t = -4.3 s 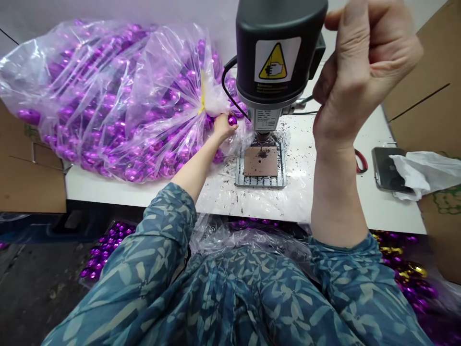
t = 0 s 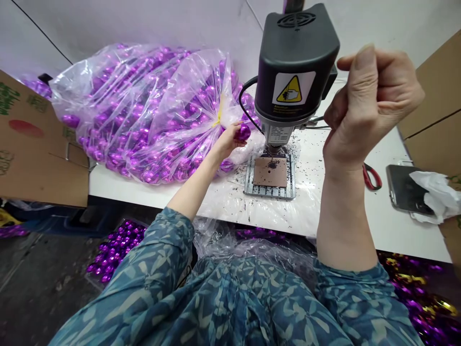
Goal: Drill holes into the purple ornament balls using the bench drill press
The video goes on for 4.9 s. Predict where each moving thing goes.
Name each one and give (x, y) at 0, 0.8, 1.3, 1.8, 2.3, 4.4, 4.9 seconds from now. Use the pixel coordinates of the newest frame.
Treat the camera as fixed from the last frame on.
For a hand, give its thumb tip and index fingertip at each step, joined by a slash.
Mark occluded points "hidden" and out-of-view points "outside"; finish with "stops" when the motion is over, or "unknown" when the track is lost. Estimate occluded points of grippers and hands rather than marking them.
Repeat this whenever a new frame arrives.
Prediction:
drill press feed lever: (318, 119) (319, 124) (320, 125) (318, 124) (317, 130) hidden (322, 115)
purple ornament ball: (244, 133) (264, 161) (268, 167) (270, 168) (271, 168) hidden hidden
left hand: (245, 126)/(248, 127) (265, 166)/(261, 156) (271, 177)/(267, 159) (274, 178)/(269, 160) (275, 176)/(268, 160) (243, 193)/(254, 186) (230, 166)/(230, 162)
right hand: (368, 48)/(338, 70) (367, 59)/(340, 72) (368, 60)/(341, 67) (364, 64)/(340, 67) (359, 96)/(332, 95) unknown

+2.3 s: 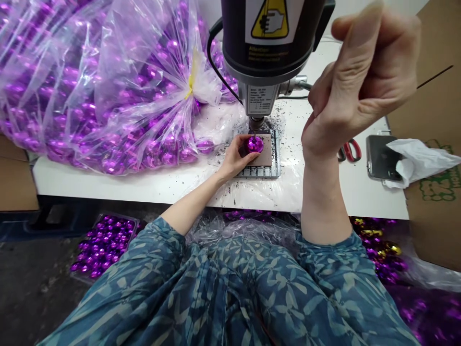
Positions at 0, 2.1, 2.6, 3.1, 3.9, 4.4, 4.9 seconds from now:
drill press feed lever: (308, 86) hidden (313, 70) (312, 71) (311, 73) stops
purple ornament ball: (205, 146) (205, 146) (205, 146) (212, 125) (238, 146) (248, 141) (254, 144)
left hand: (260, 154)/(252, 137) (226, 175)/(237, 167) (210, 146)/(210, 142) (215, 133)/(214, 117) (236, 142)/(236, 142) (251, 150)/(246, 134) (259, 152)/(252, 134)

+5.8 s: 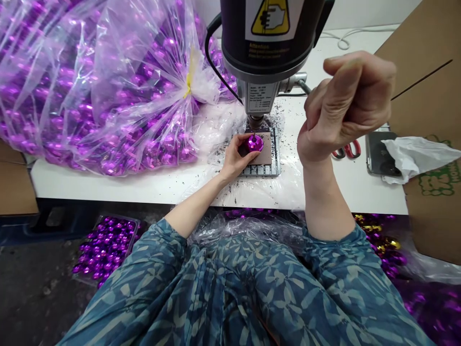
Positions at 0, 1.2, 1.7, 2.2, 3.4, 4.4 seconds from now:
drill press feed lever: (305, 88) hidden (309, 70) (310, 73) (311, 75) (314, 77)
purple ornament ball: hidden hidden hidden (213, 109) (239, 141) (252, 141)
left hand: (261, 152)/(252, 136) (240, 201)/(249, 196) (196, 111)/(200, 102) (213, 123)/(215, 106) (242, 146)/(239, 130) (253, 152)/(246, 135)

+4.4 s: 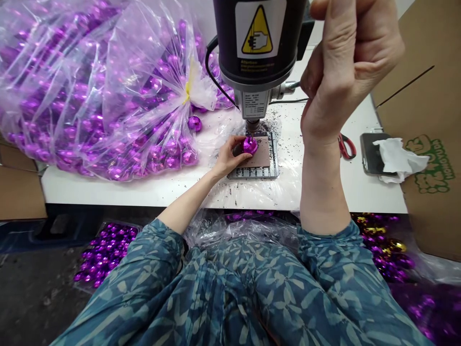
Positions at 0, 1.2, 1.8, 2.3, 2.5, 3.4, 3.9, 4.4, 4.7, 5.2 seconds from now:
drill press feed lever: (297, 85) (290, 94) (293, 87) (297, 81) (297, 79) (296, 81) (297, 82) (298, 83) (298, 83) (293, 95)
purple ornament ball: (194, 124) (194, 124) (194, 124) (194, 124) (194, 124) (225, 146) (243, 144) (252, 147) stops
left hand: (252, 155)/(245, 139) (256, 158)/(250, 140) (256, 157)/(248, 140) (247, 233)/(255, 225) (235, 188)/(240, 178) (217, 140)/(228, 133) (245, 148)/(238, 138) (256, 156)/(250, 139) stops
right hand: outside/(311, 12) (327, 87)/(305, 81) (341, 4)/(317, 36) outside/(327, 36) outside outside/(332, 22) outside/(337, 39) outside/(333, 49) outside/(315, 29) (329, 71)/(308, 66)

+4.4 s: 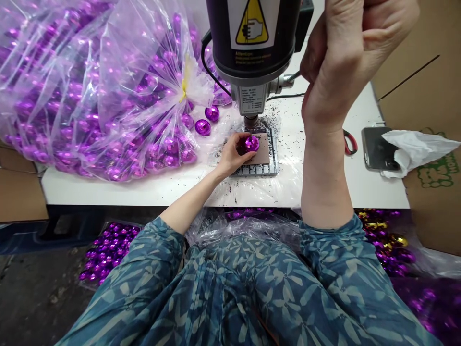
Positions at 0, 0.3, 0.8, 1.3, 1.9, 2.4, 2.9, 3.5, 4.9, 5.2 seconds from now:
drill press feed lever: (296, 75) (296, 75) (291, 88) (290, 92) (295, 73) (294, 72) (293, 72) (295, 74) (289, 88) (290, 91)
purple ornament ball: (251, 144) (252, 144) (252, 145) (252, 145) (246, 156) hidden hidden hidden hidden hidden
purple ornament ball: (202, 127) (202, 127) (202, 127) (202, 127) (202, 127) (202, 127) (211, 119) (237, 138) (251, 145) (251, 144)
left hand: (255, 153)/(249, 136) (256, 154)/(250, 136) (257, 154)/(250, 136) (257, 153)/(250, 136) (255, 169)/(245, 153) (231, 171)/(236, 164) (209, 117)/(211, 111) (238, 137)/(235, 129) (254, 155)/(248, 137) (255, 154)/(248, 137)
right hand: outside/(333, 38) outside/(314, 16) (329, 61)/(306, 56) (319, 97)/(299, 87) outside outside outside outside/(342, 22) (329, 60)/(304, 59) (321, 90)/(299, 83)

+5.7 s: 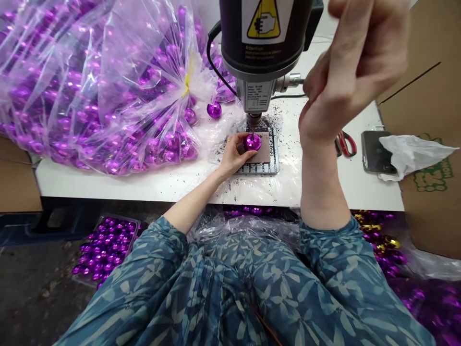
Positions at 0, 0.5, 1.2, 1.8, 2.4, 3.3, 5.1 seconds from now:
drill press feed lever: (301, 82) (302, 76) (304, 71) (305, 75) (305, 75) (301, 87) (302, 69)
purple ornament ball: (214, 111) (214, 111) (215, 103) (240, 141) (251, 143) (254, 142) hidden
left hand: (258, 151)/(249, 135) (261, 230)/(270, 223) (219, 103)/(217, 98) (243, 145)/(241, 135) (255, 152)/(249, 134) (258, 153)/(252, 134) (200, 115)/(204, 113)
right hand: (352, 8)/(324, 31) outside/(333, 8) outside outside/(325, 1) outside/(331, 26) (339, 71)/(316, 66) outside

